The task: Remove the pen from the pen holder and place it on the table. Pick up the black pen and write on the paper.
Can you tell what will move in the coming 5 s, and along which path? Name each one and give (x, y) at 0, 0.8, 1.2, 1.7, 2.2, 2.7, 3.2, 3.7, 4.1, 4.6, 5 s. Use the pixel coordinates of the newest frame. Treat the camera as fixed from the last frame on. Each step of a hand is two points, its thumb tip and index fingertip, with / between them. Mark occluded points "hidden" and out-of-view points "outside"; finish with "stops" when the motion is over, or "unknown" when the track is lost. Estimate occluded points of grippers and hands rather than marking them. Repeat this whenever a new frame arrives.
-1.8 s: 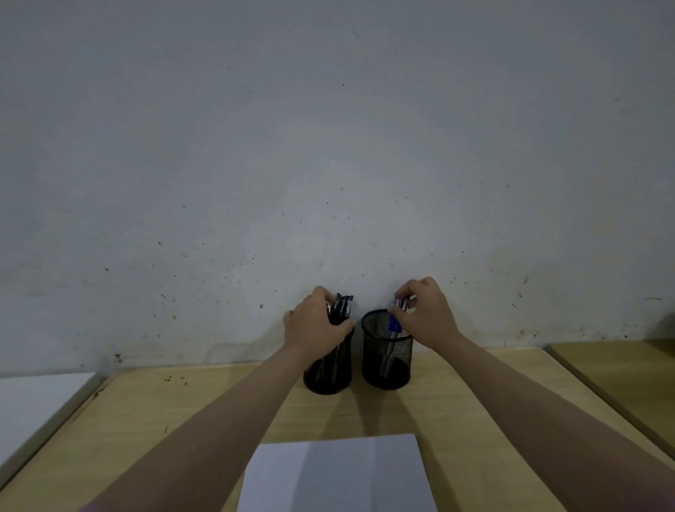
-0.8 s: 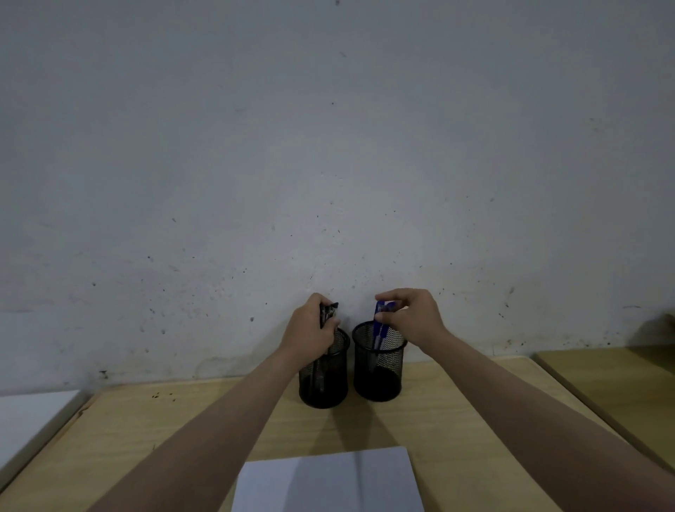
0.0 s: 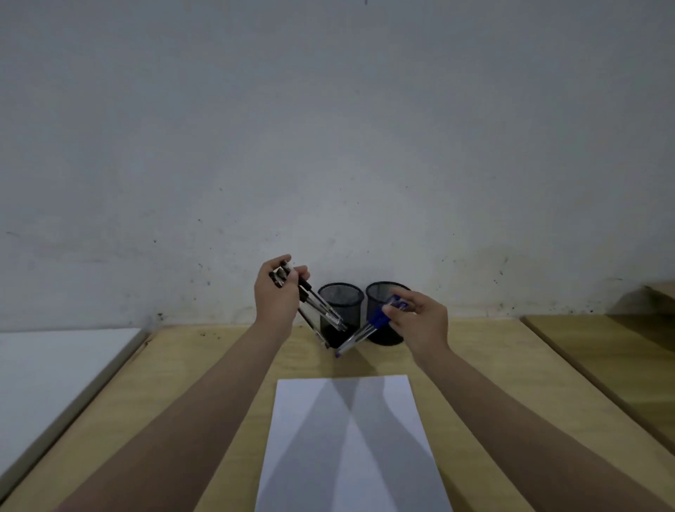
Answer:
bunch of black pens: (311, 298) (300, 352) stops
pair of blue pens: (371, 326) (372, 365) stops
black pen: hidden (312, 371) (304, 363) (301, 359) (333, 385) (358, 362) (431, 327) (382, 365) (368, 357) (330, 358) (323, 358)
black pen cap: hidden hidden hidden hidden hidden (311, 404) (258, 404) (265, 372) stops
left hand: (290, 274)/(290, 259) (293, 341)/(264, 320) (284, 427)/(284, 382) (285, 426)/(285, 380) (296, 417)/(289, 380) (316, 402)/(319, 407) (256, 410)/(258, 401) (264, 374)/(263, 366) (284, 439)/(287, 388) (288, 447)/(287, 392) (289, 446)/(281, 386)
right hand: (385, 309)/(390, 291) (381, 344)/(379, 337) (326, 362)/(321, 360) (314, 361)/(310, 358) (345, 373)/(352, 361) (334, 367)/(329, 381) (405, 326)/(401, 335) (356, 366)/(354, 377) (337, 356)/(337, 365) (292, 361)/(301, 366) (295, 364)/(304, 368)

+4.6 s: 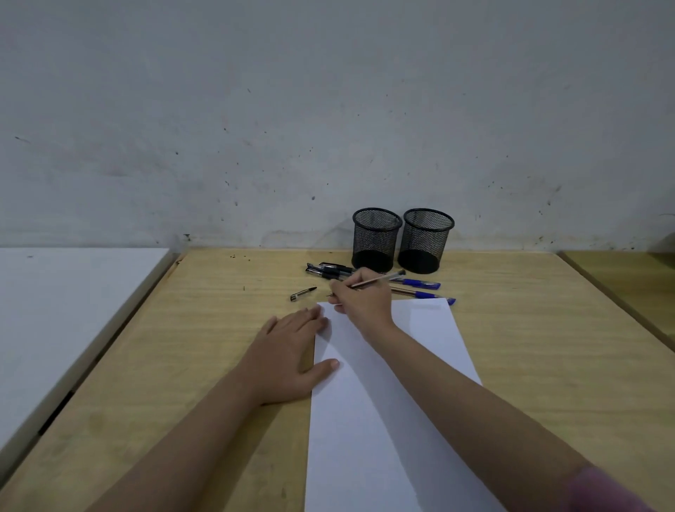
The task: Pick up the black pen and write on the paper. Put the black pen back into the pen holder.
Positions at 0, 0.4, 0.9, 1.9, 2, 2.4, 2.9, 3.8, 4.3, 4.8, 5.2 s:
black pen: (368, 283) (361, 282) (353, 282) (358, 281) (360, 280) (377, 277) (369, 260) (404, 264) (380, 265) (408, 208) (402, 183)
black pen cap: (303, 293) (303, 293) (303, 293) (303, 293) (303, 293) (303, 293) (302, 284) (334, 284) (344, 253) hidden hidden
left hand: (337, 360)/(329, 312) (337, 359)/(322, 306) (339, 358)/(322, 305) (338, 358)/(323, 307) (338, 359)/(322, 307) (317, 321)/(309, 300) (296, 287)/(298, 284) (335, 282)/(346, 275) (336, 253)/(344, 241) (360, 202)/(352, 186) (378, 220)/(356, 212)
right hand: (332, 283)/(341, 288) (334, 286)/(345, 290) (328, 292)/(340, 291) (335, 291)/(346, 290) (335, 292)/(347, 290) (340, 266)/(358, 283) (354, 247)/(354, 258) (375, 256)/(378, 269) (383, 257)/(403, 268) (402, 212)/(417, 155) (399, 168)/(419, 128)

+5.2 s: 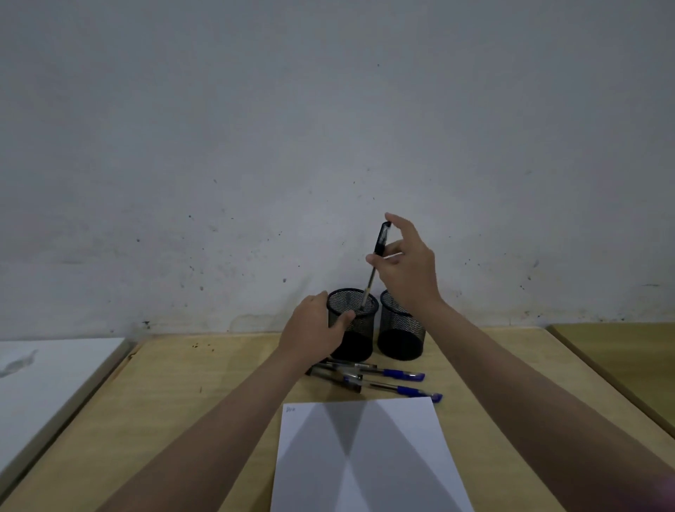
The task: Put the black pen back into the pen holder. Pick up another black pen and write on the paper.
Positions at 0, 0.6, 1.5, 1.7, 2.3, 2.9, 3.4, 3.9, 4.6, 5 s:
black pen: (374, 266) (358, 311) stops
black pen with barcode label: hidden hidden (305, 370) (304, 378) (334, 382) (437, 335) (403, 385) (399, 365) (345, 385) (339, 385)
black pen cap: hidden hidden hidden hidden (285, 415) (307, 459) (278, 394) stops
left hand: (351, 308)/(329, 296) (347, 311)/(324, 298) (262, 421)/(249, 387) (261, 421)/(247, 382) (295, 411)/(296, 407) (297, 457)/(293, 470) (268, 395)/(274, 384) (295, 466)/(276, 400) (299, 476)/(293, 412) (299, 475)/(292, 413)
right hand: (370, 254)/(387, 214) (372, 282)/(379, 269) (319, 372)/(313, 371) (313, 380)/(307, 376) (314, 389)/(317, 379) (411, 320)/(412, 331) (379, 377)/(380, 397) (356, 357)/(362, 372) (316, 384)/(329, 394) (308, 386)/(320, 392)

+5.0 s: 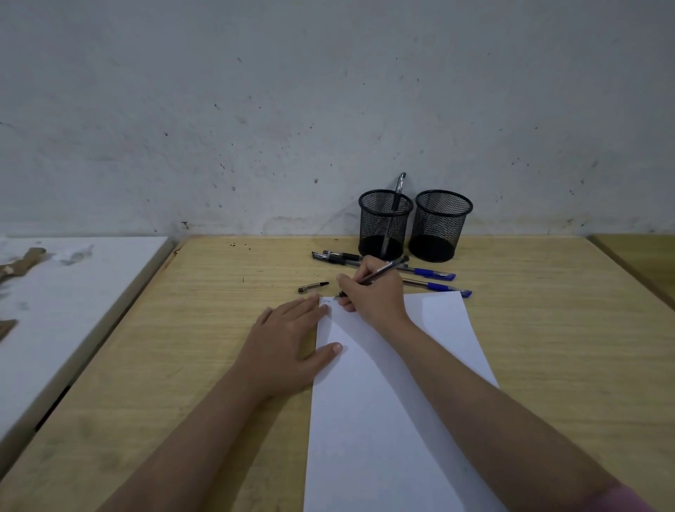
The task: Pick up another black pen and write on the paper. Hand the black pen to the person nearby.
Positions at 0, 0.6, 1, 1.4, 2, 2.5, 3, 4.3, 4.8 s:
black pen with barcode label: (372, 277) (375, 276) (377, 276) (377, 277) (386, 273) (395, 277) (410, 258) outside outside
black pen cap: (313, 286) (313, 286) (313, 286) (313, 286) (314, 287) (327, 278) (338, 272) hidden hidden
left hand: (338, 343)/(329, 299) (338, 343)/(329, 300) (337, 343)/(329, 300) (337, 342)/(329, 299) (308, 292)/(306, 272) (316, 280)/(324, 278) (326, 272)/(341, 267) outside outside
right hand: (343, 277)/(354, 282) (349, 282)/(359, 283) (352, 282)/(364, 284) (353, 281)/(366, 284) (351, 255)/(369, 278) (376, 257)/(371, 273) (376, 241)/(382, 268) outside outside

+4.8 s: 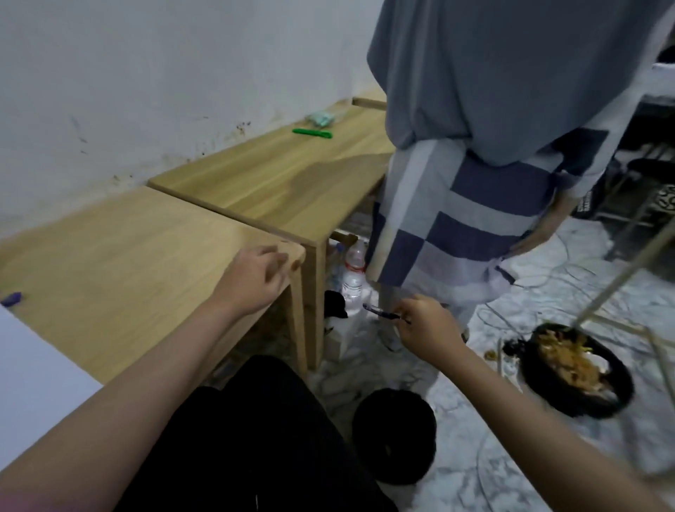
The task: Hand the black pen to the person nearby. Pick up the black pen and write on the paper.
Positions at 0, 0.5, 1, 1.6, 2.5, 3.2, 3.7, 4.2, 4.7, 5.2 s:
left hand: (287, 271)/(290, 259) (288, 267)/(288, 256) (192, 267)/(181, 241) outside outside outside outside outside outside outside
right hand: (398, 316)/(398, 315) (398, 321)/(403, 320) (272, 264)/(274, 255) outside outside outside outside outside outside outside

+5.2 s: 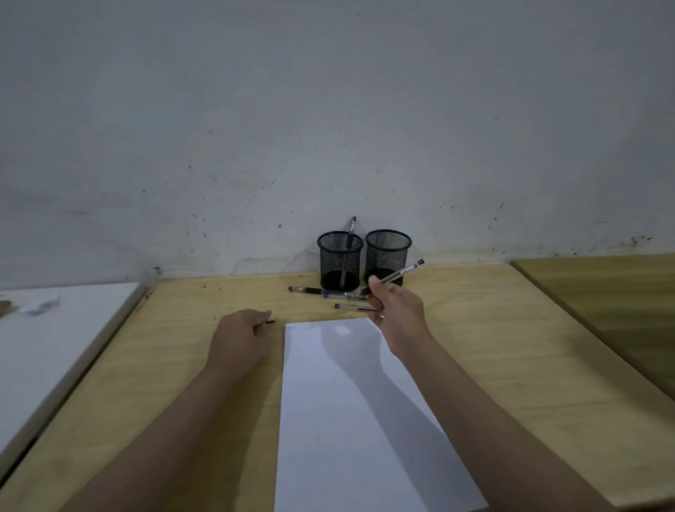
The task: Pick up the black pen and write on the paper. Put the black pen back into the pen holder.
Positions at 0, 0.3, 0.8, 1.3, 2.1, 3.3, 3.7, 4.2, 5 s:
black pen with white label: (388, 279) (374, 291) (362, 307) (334, 304) (330, 302) (335, 302) (336, 302) (343, 301) (351, 301)
black pen cap: (266, 322) (268, 326) (270, 328) (270, 328) (270, 328) (270, 328) (270, 328) (269, 329) (279, 301)
left hand: (258, 325)/(267, 312) (266, 331)/(269, 313) (300, 372)/(296, 336) (301, 371)/(298, 336) (301, 371)/(297, 337) (301, 371)/(298, 337) (302, 371)/(299, 336) (270, 327)/(264, 310) (276, 304)/(278, 294)
right hand: (367, 279)/(370, 287) (353, 292)/(353, 299) (329, 301)/(338, 304) (299, 308)/(312, 311) (309, 314)/(318, 312) (316, 314)/(326, 312) (318, 313)/(326, 312) (304, 296)/(327, 308) (322, 304)/(325, 295)

